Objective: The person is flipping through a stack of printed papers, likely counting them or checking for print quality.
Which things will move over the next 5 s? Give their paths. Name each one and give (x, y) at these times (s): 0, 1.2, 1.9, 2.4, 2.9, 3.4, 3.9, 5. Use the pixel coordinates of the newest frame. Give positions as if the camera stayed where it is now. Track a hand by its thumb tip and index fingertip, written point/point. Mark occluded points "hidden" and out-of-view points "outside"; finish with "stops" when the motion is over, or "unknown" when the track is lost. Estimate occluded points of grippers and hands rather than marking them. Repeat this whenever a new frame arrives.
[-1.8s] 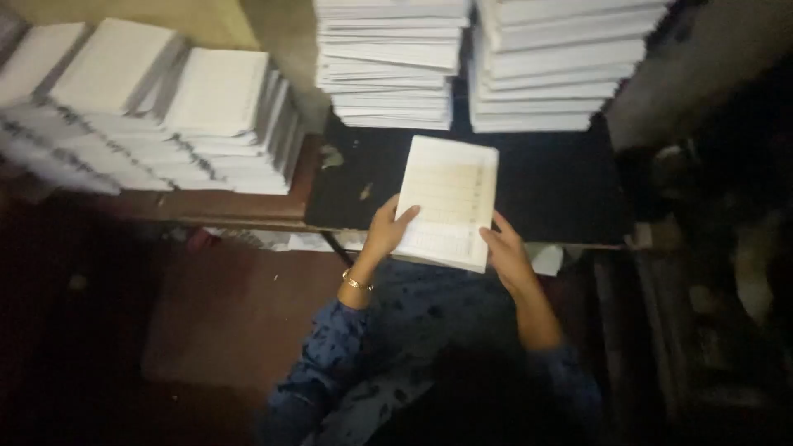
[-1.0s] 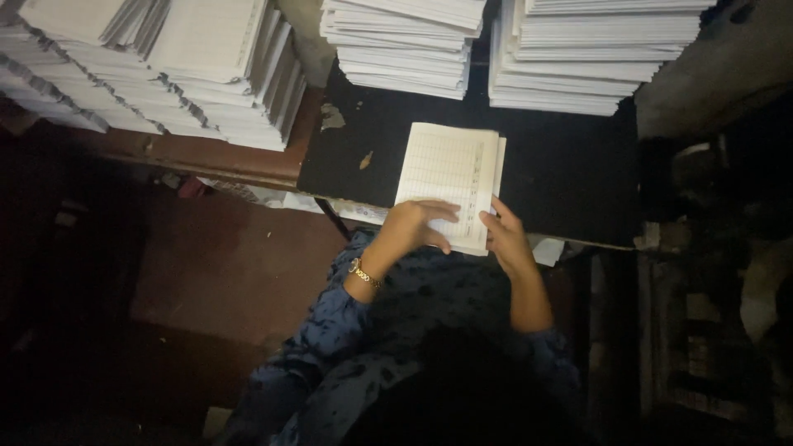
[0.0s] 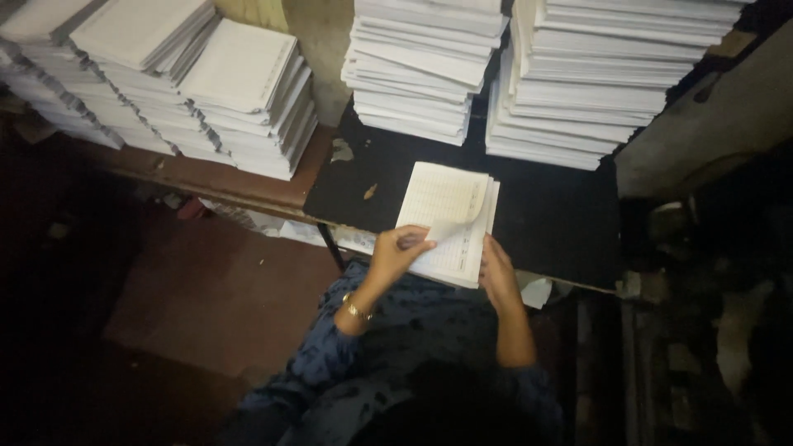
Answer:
stack of printed sheets: (446, 223) (453, 222) (457, 223) (459, 224) (541, 212) (454, 217) (455, 219) (526, 220)
left hand: (438, 245)/(432, 231) (436, 285)/(432, 224) (433, 246)/(428, 239) (433, 255)/(430, 221) (421, 264)/(431, 234) (436, 272)/(438, 241) (426, 252)/(428, 232) (409, 244)/(426, 225)
right hand: (487, 235)/(483, 234) (475, 253)/(500, 221) (513, 231)/(495, 220) (482, 246)/(503, 223) (563, 259)/(596, 216) (472, 245)/(497, 214) (480, 239)/(500, 215) (549, 252)/(583, 210)

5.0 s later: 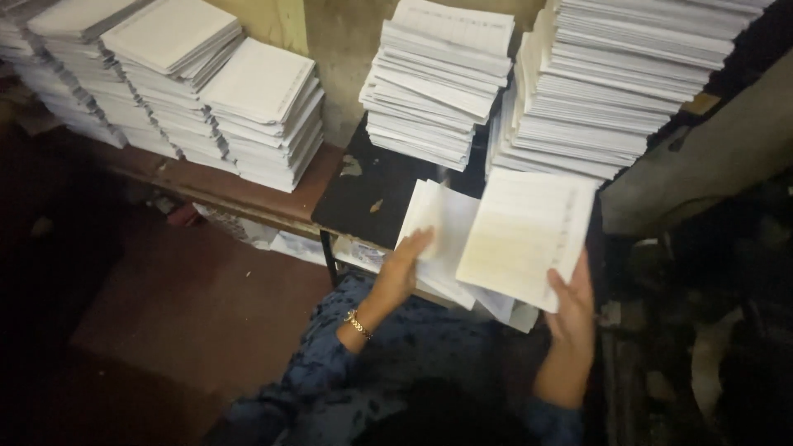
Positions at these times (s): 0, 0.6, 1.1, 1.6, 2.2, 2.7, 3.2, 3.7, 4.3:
stack of printed sheets: (527, 238) (460, 235) (462, 238) (468, 238) (536, 228) (459, 238) (462, 238) (461, 234) (486, 223)
left hand: (415, 255)/(432, 237) (442, 295)/(434, 236) (433, 285)/(438, 265) (425, 258)/(422, 255) (420, 275)/(431, 250) (438, 287)/(439, 259) (424, 261)/(418, 246) (415, 261)/(431, 238) (439, 301)/(423, 233)
right hand: (547, 268)/(578, 232) (480, 264)/(498, 241) (477, 255)/(499, 235) (473, 259)/(502, 231) (540, 263)/(579, 228) (472, 259)/(493, 235) (467, 258)/(493, 235) (472, 256)/(497, 232) (499, 249)/(529, 224)

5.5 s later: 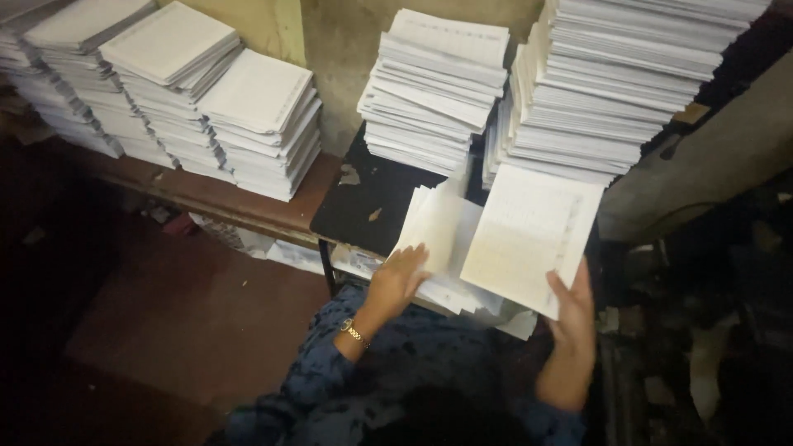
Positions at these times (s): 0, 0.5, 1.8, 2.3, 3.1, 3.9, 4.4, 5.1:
stack of printed sheets: (533, 239) (458, 242) (537, 229) (459, 240) (535, 240) (462, 242) (465, 241) (494, 230)
left hand: (428, 273)/(428, 251) (406, 269)/(418, 245) (438, 300)/(431, 259) (432, 282)/(432, 264) (415, 269)/(428, 244) (434, 287)/(435, 264) (429, 277)/(430, 241) (446, 299)/(430, 246)
right hand: (547, 272)/(576, 245) (472, 261)/(496, 241) (543, 261)/(582, 226) (474, 264)/(498, 244) (549, 279)/(576, 250) (498, 251)/(493, 244) (472, 266)/(500, 243) (511, 257)/(540, 233)

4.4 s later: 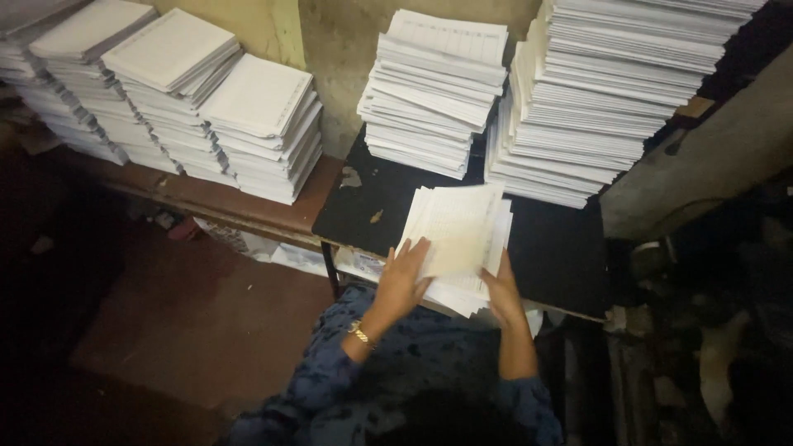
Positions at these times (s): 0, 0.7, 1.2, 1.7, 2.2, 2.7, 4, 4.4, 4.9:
stack of printed sheets: (466, 242) (494, 230) (462, 242) (467, 242) (468, 242) (466, 246) (567, 231) (463, 241) (466, 242)
left hand: (430, 278)/(431, 242) (447, 300)/(430, 247) (439, 288)/(430, 252) (438, 277)/(439, 259) (437, 275)/(440, 262) (430, 272)/(430, 269) (419, 286)/(435, 265) (436, 282)/(432, 256) (435, 269)/(435, 266)
right hand: (473, 266)/(500, 242) (512, 257)/(541, 232) (485, 256)/(500, 242) (512, 247)/(488, 246) (511, 250)/(491, 242) (476, 267)/(501, 247) (575, 266)/(617, 231) (477, 261)/(499, 240) (518, 247)/(495, 235)

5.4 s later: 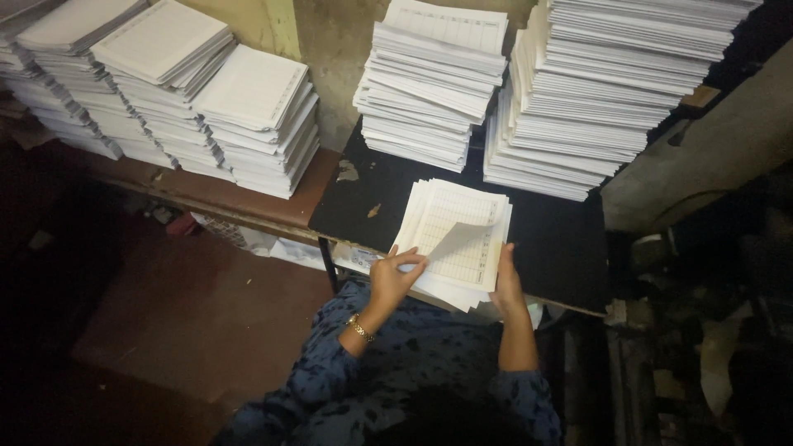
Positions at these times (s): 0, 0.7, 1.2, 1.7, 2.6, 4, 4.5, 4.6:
stack of printed sheets: (462, 238) (461, 233) (464, 233) (462, 236) (462, 229) (550, 220) (465, 233) (462, 235)
left hand: (427, 263)/(426, 260) (434, 281)/(433, 268) (426, 267)/(430, 251) (421, 269)/(420, 231) (431, 275)/(424, 238) (441, 287)/(425, 244) (437, 287)/(434, 258) (435, 284)/(434, 258)
right hand: (508, 246)/(491, 234) (477, 254)/(493, 235) (487, 251)/(494, 236) (472, 261)/(499, 234) (480, 256)/(504, 226) (555, 263)/(601, 229) (481, 260)/(507, 228) (483, 259)/(505, 232)

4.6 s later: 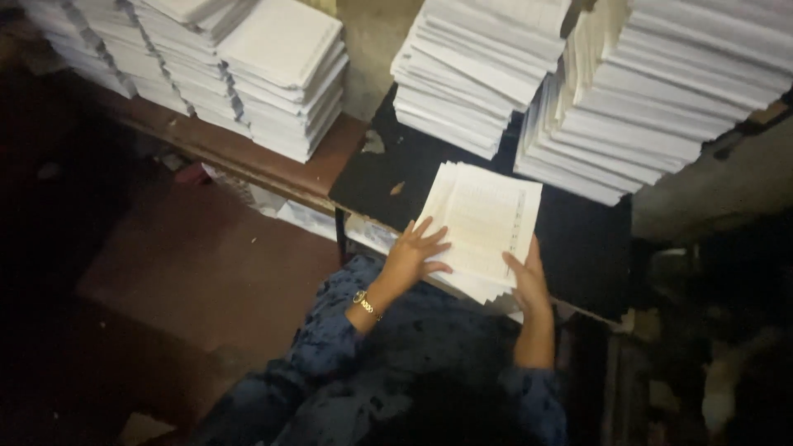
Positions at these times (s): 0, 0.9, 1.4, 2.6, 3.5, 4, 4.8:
stack of printed sheets: (486, 225) (490, 224) (490, 223) (491, 225) (499, 229) (580, 230) (494, 226)
left hand: (451, 271)/(453, 245) (459, 274)/(456, 253) (461, 270)/(458, 253) (456, 254)/(451, 252) (442, 251)/(457, 239) (441, 257)/(453, 246) (457, 267)/(454, 246)
right hand: (504, 253)/(530, 228) (543, 241)/(524, 223) (538, 243)/(519, 226) (534, 245)/(520, 230) (511, 257)/(541, 231) (587, 278)/(623, 244) (505, 257)/(534, 231)

